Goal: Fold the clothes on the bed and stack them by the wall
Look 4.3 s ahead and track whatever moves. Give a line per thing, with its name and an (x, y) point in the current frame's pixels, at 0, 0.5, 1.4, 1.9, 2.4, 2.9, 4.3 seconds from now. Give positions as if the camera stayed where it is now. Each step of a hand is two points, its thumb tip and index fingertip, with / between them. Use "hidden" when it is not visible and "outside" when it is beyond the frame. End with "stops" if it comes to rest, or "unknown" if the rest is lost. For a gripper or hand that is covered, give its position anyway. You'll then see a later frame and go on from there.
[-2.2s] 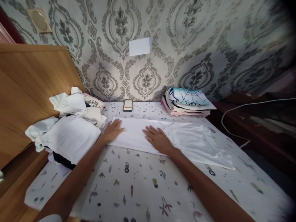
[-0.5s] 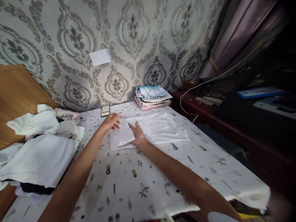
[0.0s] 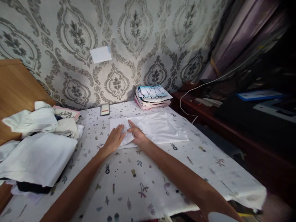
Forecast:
left hand: (124, 133)/(124, 126) (125, 136)/(125, 128) (129, 135)/(129, 127) (118, 123)/(119, 119) (127, 153)/(128, 141) (115, 121)/(117, 120) (116, 117)/(115, 118)
right hand: (127, 130)/(127, 119) (130, 130)/(128, 121) (138, 127)/(133, 120) (130, 126)/(131, 121) (132, 126)/(132, 122) (123, 135)/(124, 128) (123, 129)/(126, 122)

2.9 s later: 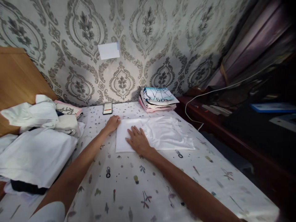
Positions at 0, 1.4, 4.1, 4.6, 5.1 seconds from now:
white T-shirt: (154, 134) (152, 133) (172, 130) (172, 132) (164, 133)
left hand: (118, 121)/(120, 121) (119, 116)/(118, 117) (175, 126)/(171, 121) (181, 134)/(176, 126) (156, 119)/(157, 118)
right hand: (126, 137)/(127, 129) (126, 130)/(130, 123) unknown

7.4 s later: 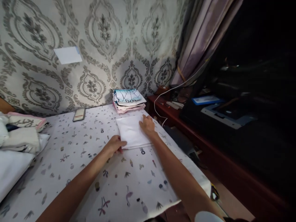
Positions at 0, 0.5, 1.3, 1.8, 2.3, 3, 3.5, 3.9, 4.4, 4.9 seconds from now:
white T-shirt: (133, 131) (106, 149) (109, 147) (107, 147) (108, 151) (126, 101) (127, 96) (130, 96) (127, 97) (127, 97)
left hand: (127, 142)/(124, 141) (83, 140)/(83, 138) (91, 154)/(90, 144) (102, 171)/(101, 176) (90, 147)/(87, 146) (112, 100)/(109, 93) (119, 98)/(116, 93) (106, 121)/(107, 115) (1, 136)/(8, 130) outside
right hand: (141, 121)/(143, 116) (124, 139)/(122, 140) (120, 125)/(119, 124) (131, 137)/(130, 139) (120, 137)/(122, 134) (140, 95)/(140, 95) (138, 93)/(139, 90) (120, 100)/(120, 96) (109, 112)/(109, 110) (71, 165)/(66, 165)

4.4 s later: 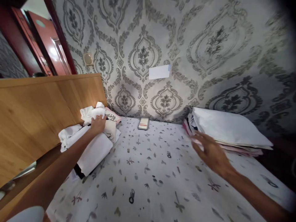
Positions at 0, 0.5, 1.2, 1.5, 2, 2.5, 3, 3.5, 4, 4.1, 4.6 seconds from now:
white T-shirt: (94, 151) (94, 151) (85, 149) (98, 153) (110, 168) (116, 171) (144, 194) (140, 199) (148, 221) (149, 208) (205, 114)
left hand: (103, 123)/(106, 120) (96, 120)/(100, 119) (101, 141)/(104, 144) (105, 169)/(111, 171) (88, 150)/(93, 149) (95, 154)/(98, 154) (133, 204)/(140, 213) (103, 172)/(100, 177) (96, 181)/(95, 180) (102, 168)/(101, 168) (122, 93)/(120, 97)
right hand: (191, 141)/(188, 136) (138, 179)/(133, 175) (103, 157)/(109, 145) (108, 159)/(110, 165) (100, 192)/(99, 192) (160, 174)/(166, 178) outside/(192, 217) (176, 199)/(175, 203) outside outside unknown

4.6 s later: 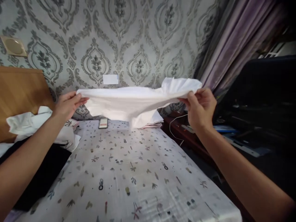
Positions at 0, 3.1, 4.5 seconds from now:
white T-shirt: (134, 102) (123, 182) (122, 172)
left hand: (83, 94)/(81, 97) (103, 166)/(106, 166) (118, 128)/(116, 128)
right hand: (187, 92)/(192, 96) (167, 184)/(173, 192) (142, 129)/(141, 129)

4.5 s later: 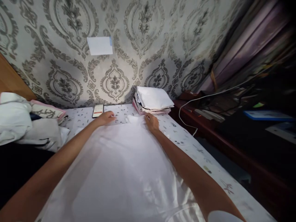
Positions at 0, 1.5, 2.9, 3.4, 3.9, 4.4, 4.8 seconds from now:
white T-shirt: (123, 170) (121, 175) (126, 187) (120, 181) (120, 175) (118, 175) (126, 170)
left hand: (115, 118)/(113, 118) (162, 152)/(162, 140) (144, 171)/(142, 152) (89, 149)/(87, 140) (81, 132)/(83, 129) (81, 127)/(80, 126) (77, 139)/(75, 131)
right hand: (145, 117)/(144, 117) (170, 129)/(170, 130) (156, 165)/(149, 155) (133, 128)/(132, 125) (135, 117)/(135, 116) (132, 119)/(132, 113) (71, 155)/(75, 142)

